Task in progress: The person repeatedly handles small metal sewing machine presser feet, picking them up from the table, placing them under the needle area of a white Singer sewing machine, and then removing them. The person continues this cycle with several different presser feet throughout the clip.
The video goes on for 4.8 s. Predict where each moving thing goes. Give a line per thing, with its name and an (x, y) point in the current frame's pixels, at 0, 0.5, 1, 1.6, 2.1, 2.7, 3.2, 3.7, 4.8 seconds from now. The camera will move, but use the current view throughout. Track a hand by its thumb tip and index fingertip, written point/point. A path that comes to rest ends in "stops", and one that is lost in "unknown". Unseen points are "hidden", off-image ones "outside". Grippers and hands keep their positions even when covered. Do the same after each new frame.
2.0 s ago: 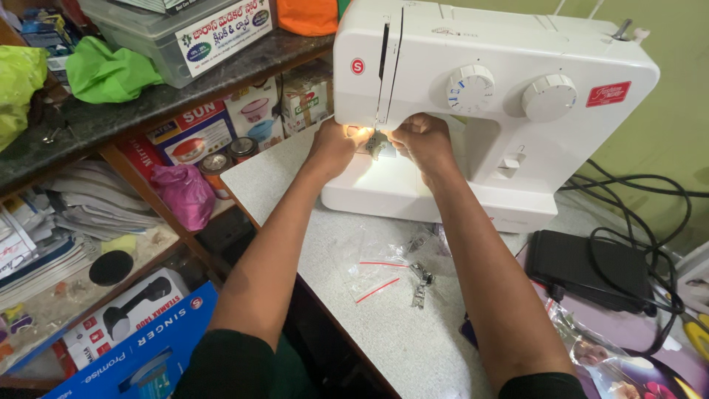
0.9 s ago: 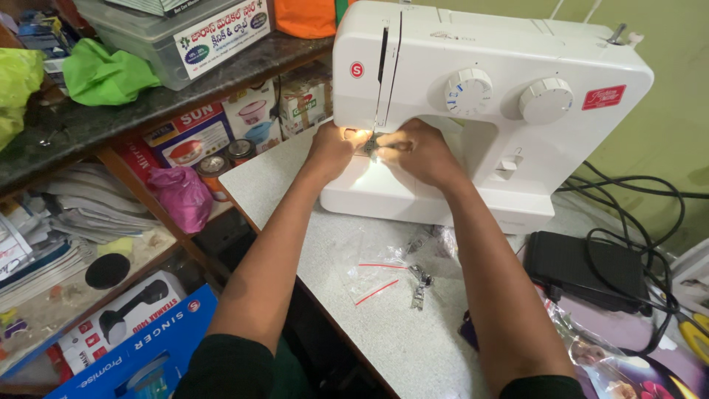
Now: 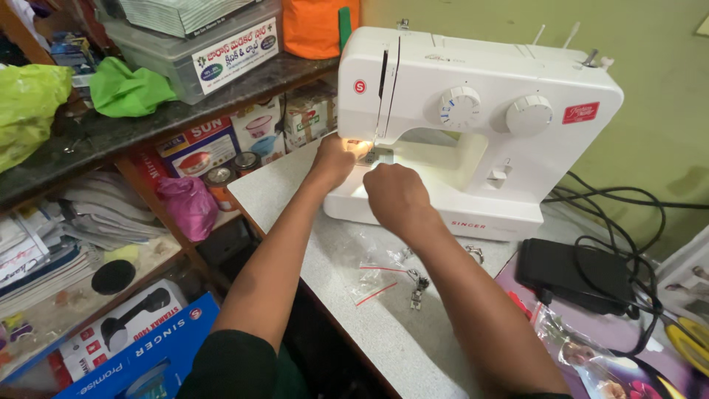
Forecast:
left hand: (368, 146)/(365, 145) (354, 151)/(364, 143) (371, 150)/(368, 145) stops
right hand: (383, 193)/(381, 196) (411, 151)/(404, 139) (402, 139)/(401, 140) (401, 139)/(401, 140) (402, 140)/(402, 140) (400, 144)/(401, 146) (398, 142)/(400, 136) (401, 141)/(398, 137) (401, 143)/(404, 135)

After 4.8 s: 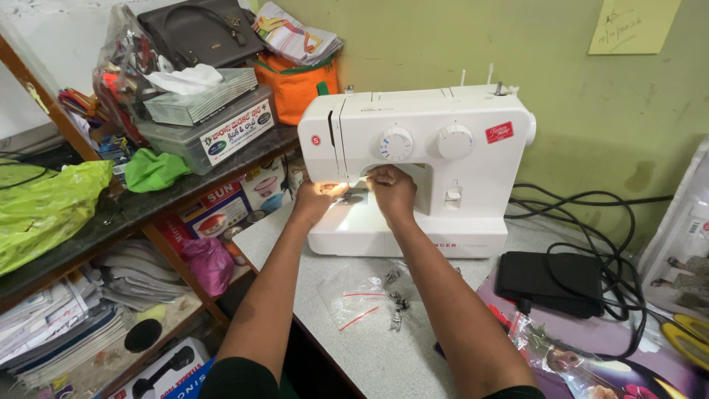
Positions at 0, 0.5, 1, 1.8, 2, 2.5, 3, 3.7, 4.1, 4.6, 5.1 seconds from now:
right hand: (368, 181)/(370, 174) (371, 181)/(372, 175) (360, 190)/(364, 179) (354, 187)/(361, 173) (358, 185)/(363, 181) (360, 187)/(364, 174) (360, 182)/(362, 185) (360, 182)/(358, 173) (360, 177)/(359, 183) (362, 180)/(363, 176) (357, 183)/(364, 184)

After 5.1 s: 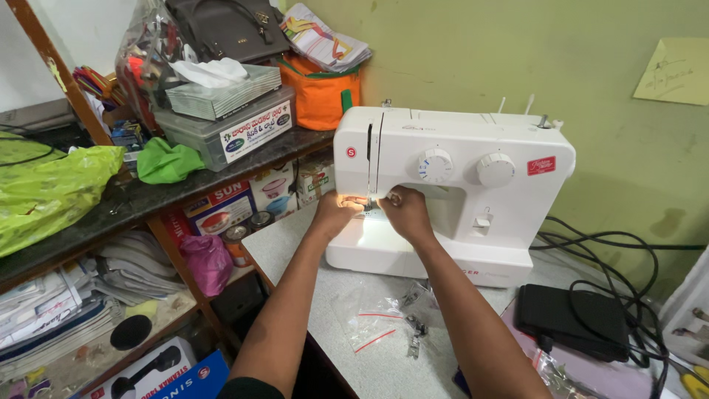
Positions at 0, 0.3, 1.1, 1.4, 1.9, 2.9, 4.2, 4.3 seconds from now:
right hand: (381, 200)/(387, 202) (381, 199)/(384, 205) (380, 199)/(381, 199) (382, 199)/(383, 199) (382, 197)/(382, 202) (408, 213)/(393, 196) (395, 201)/(392, 196) (395, 205)/(394, 199)

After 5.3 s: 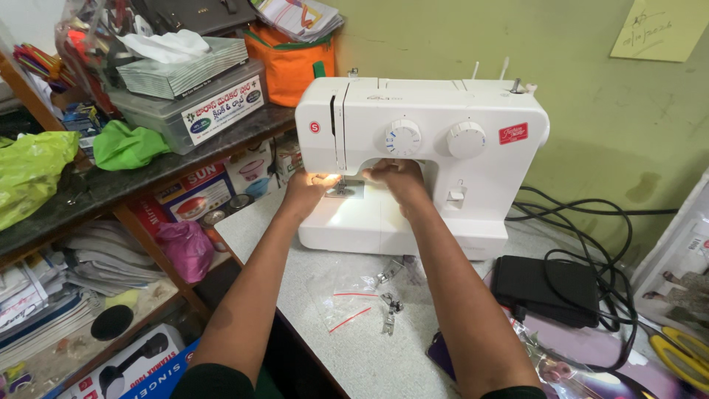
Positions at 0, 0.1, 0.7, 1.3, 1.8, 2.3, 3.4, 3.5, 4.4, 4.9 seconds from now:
right hand: (365, 174)/(377, 169) (367, 176)/(381, 162) (370, 174)/(376, 171) (364, 172)/(364, 170) (361, 173)/(363, 170) (360, 171)/(362, 167) (362, 170)/(366, 167) (363, 169)/(365, 167) (364, 167)/(360, 173) (363, 179)/(363, 181)

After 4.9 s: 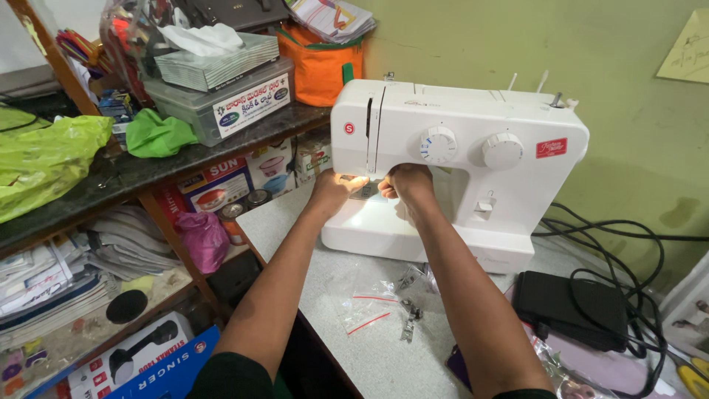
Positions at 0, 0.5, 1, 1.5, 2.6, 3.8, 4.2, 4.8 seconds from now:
flat metal presser foot: (408, 330) (408, 330) (408, 330) (408, 330) (412, 285) (410, 275) stops
small metal presser foot holder: (364, 187) (352, 176) hidden hidden hidden (420, 277) stops
small silver screw: hidden (395, 185) (430, 287) hidden hidden hidden hidden hidden
left hand: (366, 180)/(360, 177) (357, 174)/(356, 170) (411, 289)/(416, 282) (405, 295)/(423, 289) (424, 304)/(423, 266) (411, 285)/(406, 272) stops
right hand: (388, 184)/(388, 186) (406, 186)/(402, 187) (443, 292)/(439, 289) (444, 315)/(438, 304) (426, 290)/(425, 284) (432, 282)/(428, 270) (431, 278)/(423, 273) (426, 287)/(423, 266)

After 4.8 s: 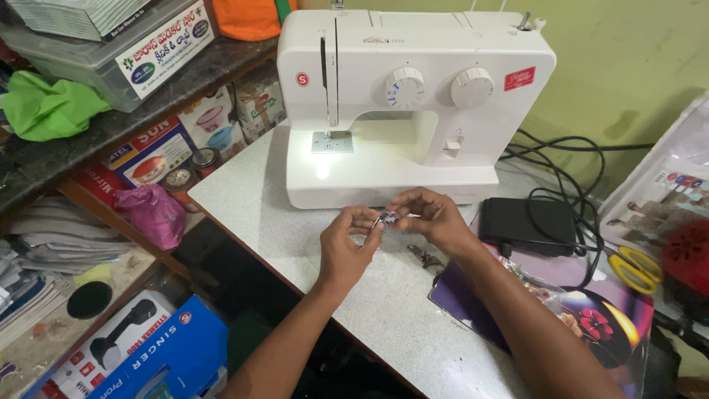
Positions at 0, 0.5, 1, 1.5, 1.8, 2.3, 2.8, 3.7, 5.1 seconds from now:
flat metal presser foot: (381, 219) (379, 220) (384, 223) (379, 236) (378, 228) (396, 254) stops
small metal presser foot holder: (390, 217) (385, 215) (394, 212) (395, 218) (370, 222) (380, 220) (391, 218) (388, 221) (347, 196)
left hand: (381, 226)/(373, 214) (379, 227)/(370, 211) (384, 234)/(382, 214) (378, 225)/(380, 217) (375, 227)/(378, 216) (398, 247)/(396, 235) (388, 221)/(384, 210) (385, 232)/(383, 211) (349, 204)/(342, 182)
right hand: (399, 226)/(394, 206) (389, 224)/(388, 208) (401, 212)/(399, 207) (406, 213)/(397, 201) (406, 223)/(394, 199) (404, 214)/(401, 205) (397, 220)/(393, 212) (393, 209)/(389, 212) (359, 194)/(353, 195)

